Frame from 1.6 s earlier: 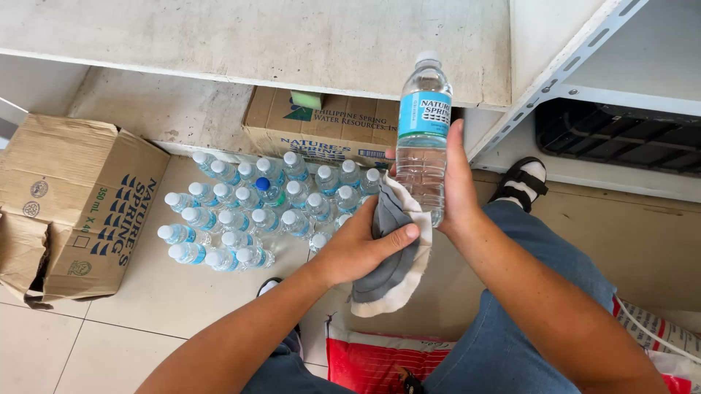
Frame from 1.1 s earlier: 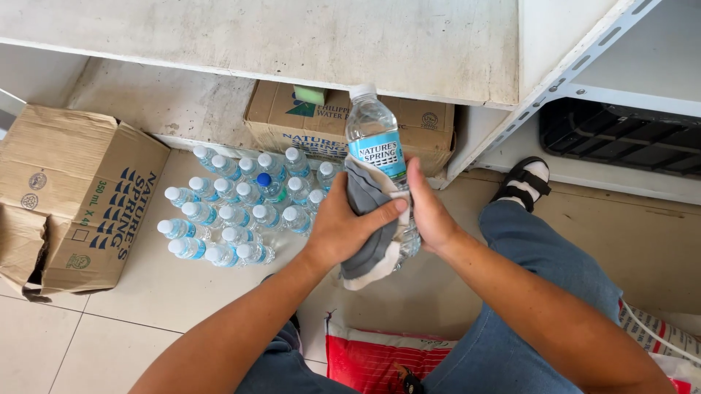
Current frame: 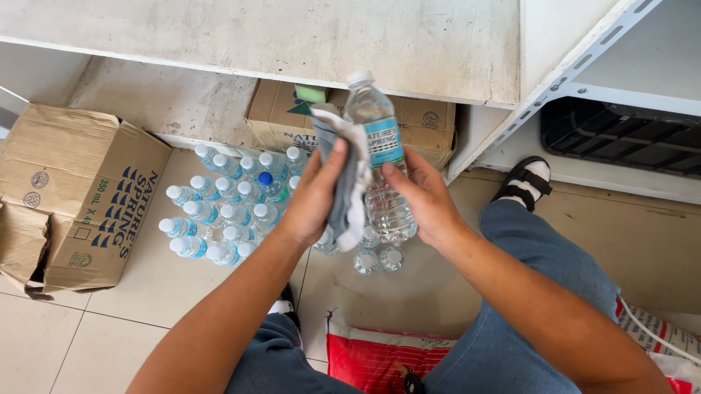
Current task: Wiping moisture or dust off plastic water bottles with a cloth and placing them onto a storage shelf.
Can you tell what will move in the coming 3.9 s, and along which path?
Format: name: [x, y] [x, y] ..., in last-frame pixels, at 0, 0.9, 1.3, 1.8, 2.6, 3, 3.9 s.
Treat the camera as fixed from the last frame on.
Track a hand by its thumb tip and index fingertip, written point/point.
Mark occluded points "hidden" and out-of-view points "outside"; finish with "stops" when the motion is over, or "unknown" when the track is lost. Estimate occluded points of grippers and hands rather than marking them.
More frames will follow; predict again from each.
clear water bottle with blue label: [380, 160] [391, 160] [367, 198] [370, 232] [427, 182] [396, 139] [377, 164]
gray and white cloth: [345, 177] [377, 201] [326, 171] [355, 200] [386, 227] [374, 200] [361, 199]
left hand: [353, 137]/[350, 135] [413, 198]/[370, 171] [341, 128]/[326, 133] [351, 159]/[337, 174] [418, 245]/[406, 208] [417, 195]/[387, 176] [403, 194]/[352, 181]
right hand: [384, 167]/[380, 150] [421, 158]/[390, 168] [365, 200]/[354, 202] [372, 192]/[374, 181] [481, 115]/[433, 126] [413, 141]/[383, 151] [404, 170]/[375, 177]

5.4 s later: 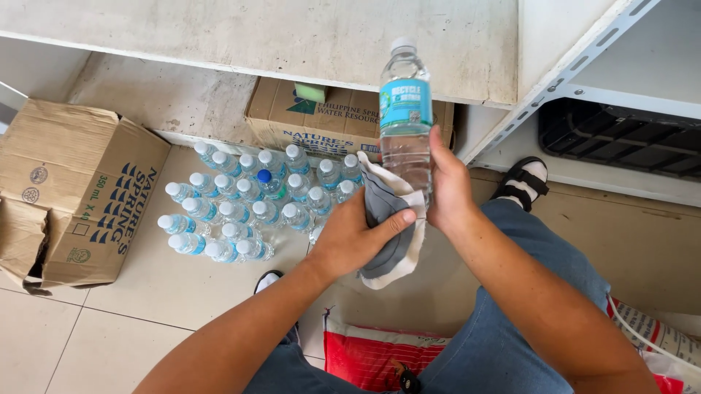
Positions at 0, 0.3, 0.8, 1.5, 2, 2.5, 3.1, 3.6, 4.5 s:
clear water bottle with blue label: [406, 129] [393, 137] [364, 187] [367, 164] [413, 134] [406, 135] [364, 193] [356, 191] [431, 124]
gray and white cloth: [390, 223] [383, 219] [328, 177] [332, 179] [379, 220] [384, 218] [321, 171] [313, 167] [398, 218]
left hand: [416, 215]/[384, 210] [417, 211]/[380, 204] [351, 147]/[334, 158] [336, 132]/[342, 148] [409, 205]/[388, 199] [414, 225]/[377, 197] [342, 135]/[333, 146] [301, 118]/[315, 132] [430, 233]/[391, 193]
right hand: [439, 124]/[390, 136] [426, 137]/[376, 141] [376, 189]/[358, 159] [374, 175]/[375, 148] [448, 129]/[415, 135] [439, 134]/[406, 139] [376, 194]/[364, 170] [378, 186]/[361, 166] [469, 105]/[405, 115]

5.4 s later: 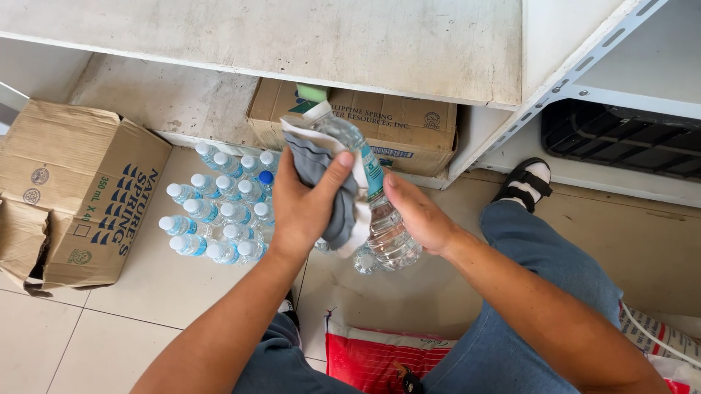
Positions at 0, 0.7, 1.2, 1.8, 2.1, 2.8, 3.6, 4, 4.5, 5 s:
clear water bottle with blue label: [371, 186] [366, 172] [417, 123] [394, 143] [373, 163] [354, 201] [417, 128] [413, 132] [366, 171] [345, 200]
gray and white cloth: [331, 184] [335, 198] [387, 237] [381, 229] [359, 210] [305, 173] [391, 235] [390, 230] [350, 206] [279, 164]
left hand: [359, 149]/[326, 149] [337, 147]/[341, 157] [422, 231]/[392, 213] [416, 212]/[381, 200] [392, 187]/[361, 183] [297, 123]/[303, 138] [426, 213]/[399, 205] [424, 209]/[386, 204] [373, 168]/[343, 173] [223, 121]/[266, 123]
right hand: [388, 184]/[354, 171] [389, 159]/[369, 173] [433, 126]/[410, 134] [426, 137]/[379, 151] [396, 173]/[369, 170] [363, 216]/[350, 199] [455, 130]/[420, 137] [445, 124]/[414, 134] [383, 175]/[374, 157] [361, 203]/[354, 179]

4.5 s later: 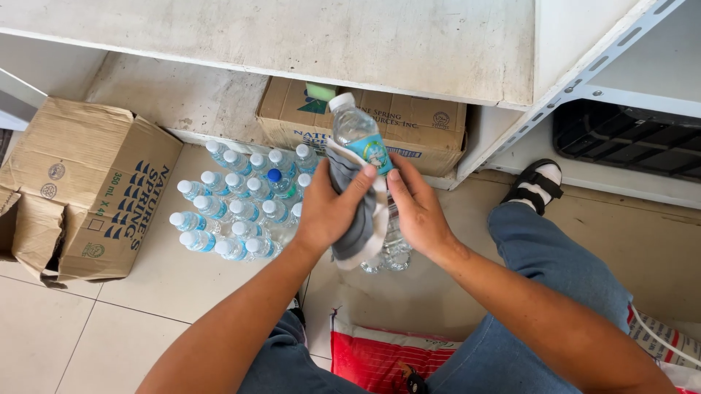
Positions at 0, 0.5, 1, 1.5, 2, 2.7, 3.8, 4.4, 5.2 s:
clear water bottle with blue label: [373, 170] [353, 198] [391, 154] [449, 126] [384, 157] [363, 200] [418, 135] [405, 149] [359, 199]
gray and white cloth: [357, 204] [288, 161] [369, 185] [405, 218] [374, 205] [312, 160] [391, 219] [392, 215] [306, 165]
left hand: [381, 166]/[350, 172] [235, 118]/[275, 121] [395, 185]/[368, 166] [427, 224]/[403, 187] [400, 195]/[359, 167] [319, 130]/[312, 133] [424, 222]/[397, 196] [425, 216]/[381, 185] [307, 120]/[304, 133]
right hand: [391, 174]/[382, 155] [369, 201]/[361, 177] [397, 164]/[400, 148] [488, 119]/[425, 125] [410, 171]/[386, 154] [365, 223]/[356, 188] [457, 127]/[409, 140] [427, 139]/[397, 145] [350, 233]/[355, 189]

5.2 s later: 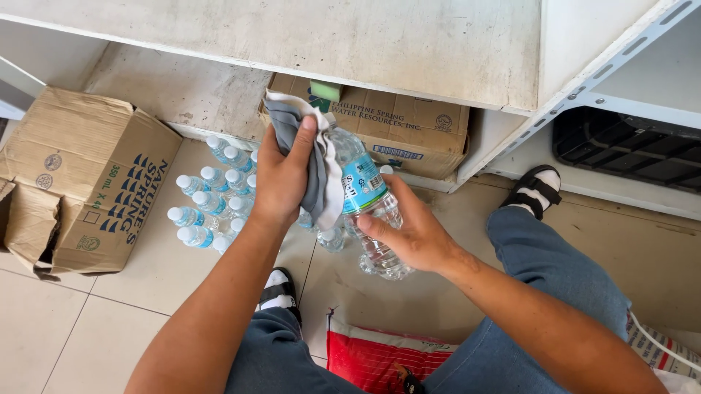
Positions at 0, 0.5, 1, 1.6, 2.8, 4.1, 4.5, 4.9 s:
clear water bottle with blue label: [364, 195] [393, 152] [441, 138] [409, 147] [395, 146] [375, 195] [375, 202] [367, 199]
gray and white cloth: [312, 159] [366, 196] [390, 216] [391, 215] [376, 195] [313, 177] [310, 161] [292, 151]
left hand: [315, 113]/[311, 127] [401, 176]/[375, 156] [422, 205]/[394, 187] [426, 217]/[382, 183] [414, 194]/[375, 163] [311, 134]/[312, 151] [321, 135]/[315, 147] [308, 125]/[295, 136]
right hand: [354, 227]/[360, 185] [400, 158]/[394, 161] [463, 121]/[416, 137] [414, 151]/[405, 134] [419, 142]/[403, 153] [392, 174]/[368, 196] [365, 194]/[368, 188] [368, 206]/[362, 191]

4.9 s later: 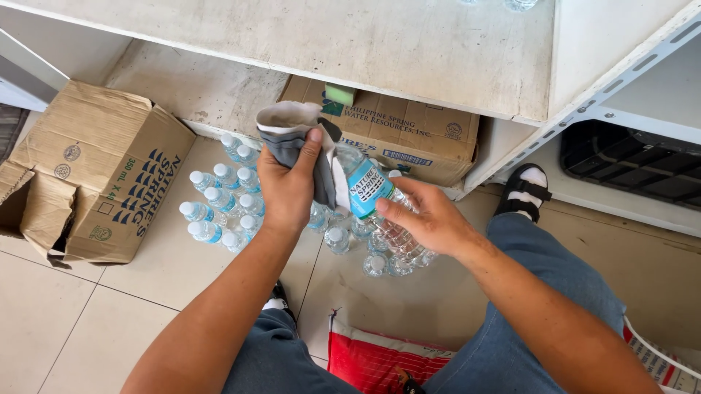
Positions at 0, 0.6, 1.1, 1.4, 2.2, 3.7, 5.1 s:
clear water bottle with blue label: [377, 200] [415, 145] [407, 153] [375, 195] [373, 196] [401, 189] outside
gray and white cloth: [307, 151] [383, 203] [388, 205] [332, 166] [303, 148] [348, 215] [355, 216]
left hand: [324, 125]/[310, 136] [421, 201]/[401, 188] [410, 199]/[371, 142] [355, 155]/[338, 136] [324, 131]/[314, 142] [341, 161]/[342, 186] [367, 214]/[365, 211]
right hand: [378, 208]/[372, 193] [439, 146]/[404, 150] [440, 148]/[386, 166] [393, 198]/[365, 206] [363, 227]/[380, 185] [365, 228]/[395, 163] [525, 13]/outside

